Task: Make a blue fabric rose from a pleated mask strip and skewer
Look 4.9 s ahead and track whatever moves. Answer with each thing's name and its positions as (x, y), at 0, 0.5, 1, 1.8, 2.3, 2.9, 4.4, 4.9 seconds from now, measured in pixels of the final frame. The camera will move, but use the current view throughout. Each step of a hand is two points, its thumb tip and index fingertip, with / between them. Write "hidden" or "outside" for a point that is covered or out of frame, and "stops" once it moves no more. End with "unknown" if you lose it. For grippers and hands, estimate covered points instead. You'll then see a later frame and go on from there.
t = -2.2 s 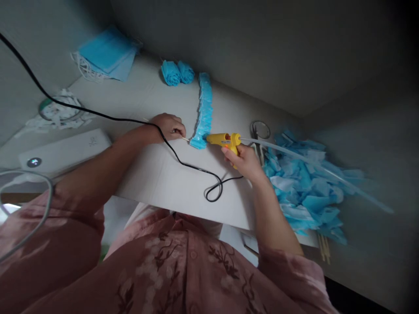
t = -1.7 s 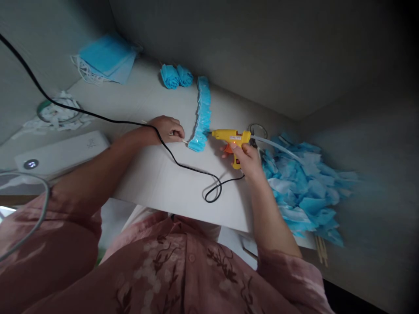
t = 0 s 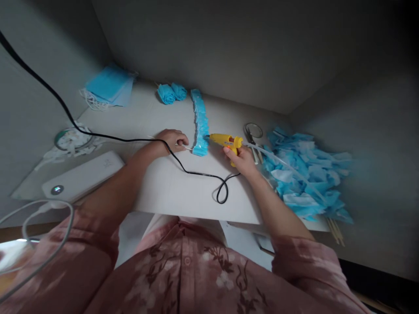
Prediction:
right hand: (224, 146)/(224, 155) (222, 148)/(223, 157) (221, 149)/(223, 158) (219, 151)/(224, 158) (219, 151)/(224, 156) (219, 151)/(227, 158) (230, 141)/(227, 152) (231, 141)/(228, 152)

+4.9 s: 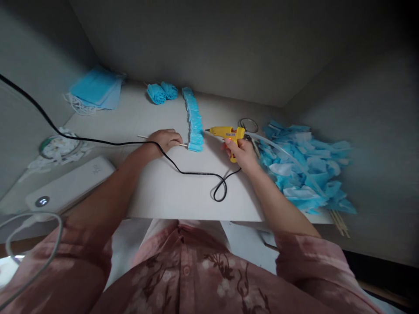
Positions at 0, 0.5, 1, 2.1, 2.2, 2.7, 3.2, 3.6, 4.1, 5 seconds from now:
yellow hot glue gun: (229, 134) (230, 134) (230, 134) (227, 136) (227, 135) (224, 139) stops
right hand: (225, 137)/(224, 149) (225, 137)/(223, 149) (226, 137)/(224, 149) (223, 139)/(221, 151) (223, 139)/(221, 151) (220, 143)/(219, 154) (217, 145)/(219, 158) (214, 146)/(221, 158) (214, 147)/(221, 157) (219, 149)/(224, 154)

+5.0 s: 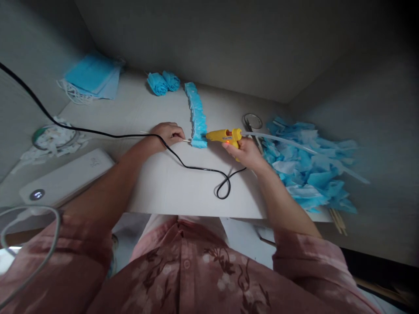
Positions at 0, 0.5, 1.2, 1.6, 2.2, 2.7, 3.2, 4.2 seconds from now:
yellow hot glue gun: (227, 137) (224, 138) (234, 130) (236, 130) (231, 123) (231, 130) (224, 134) (216, 140)
right hand: (222, 144)/(227, 150) (221, 145)/(224, 150) (229, 137)/(227, 145) (229, 136)/(228, 141) (225, 130)/(224, 136) (224, 135)/(224, 144) (218, 138)/(220, 149) (212, 148)/(213, 157)

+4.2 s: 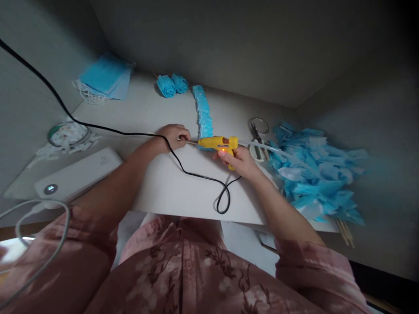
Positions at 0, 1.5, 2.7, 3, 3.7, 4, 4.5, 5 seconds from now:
yellow hot glue gun: (222, 144) (231, 137) (232, 137) (233, 137) (233, 137) (239, 135) (236, 137) (230, 137)
right hand: (218, 151)/(218, 160) (224, 141)/(228, 154) (224, 141)/(231, 154) (225, 141)/(233, 154) (226, 141)/(232, 154) (232, 140)/(235, 152) (229, 142)/(233, 155) (223, 141)/(227, 154)

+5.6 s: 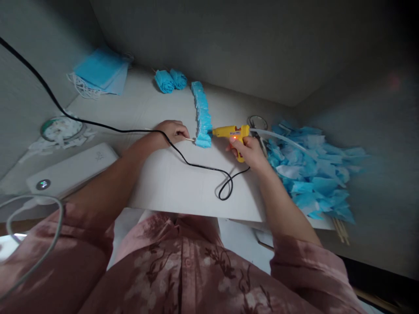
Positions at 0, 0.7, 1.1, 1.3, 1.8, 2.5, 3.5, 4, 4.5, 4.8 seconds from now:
yellow hot glue gun: (234, 133) (233, 134) (228, 135) (231, 134) (242, 128) (243, 128) (237, 132) (232, 135) stops
right hand: (228, 136)/(228, 150) (226, 138)/(230, 153) (221, 137)/(224, 151) (225, 136)/(225, 149) (239, 129)/(233, 140) (241, 128)/(234, 139) (232, 136)/(229, 148) (225, 139)/(228, 153) (223, 140)/(230, 154) (222, 141)/(230, 153)

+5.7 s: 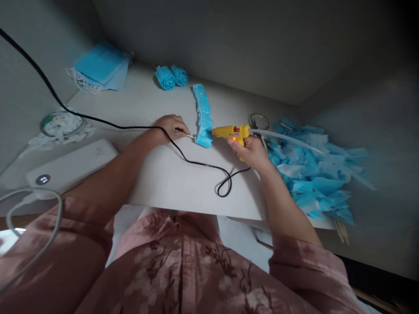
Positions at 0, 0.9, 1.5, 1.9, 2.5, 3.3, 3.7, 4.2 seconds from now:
right hand: (226, 139)/(236, 150) (225, 140)/(232, 152) (230, 134)/(231, 145) (228, 134)/(230, 146) (224, 136)/(228, 148) (223, 137)/(224, 145) stops

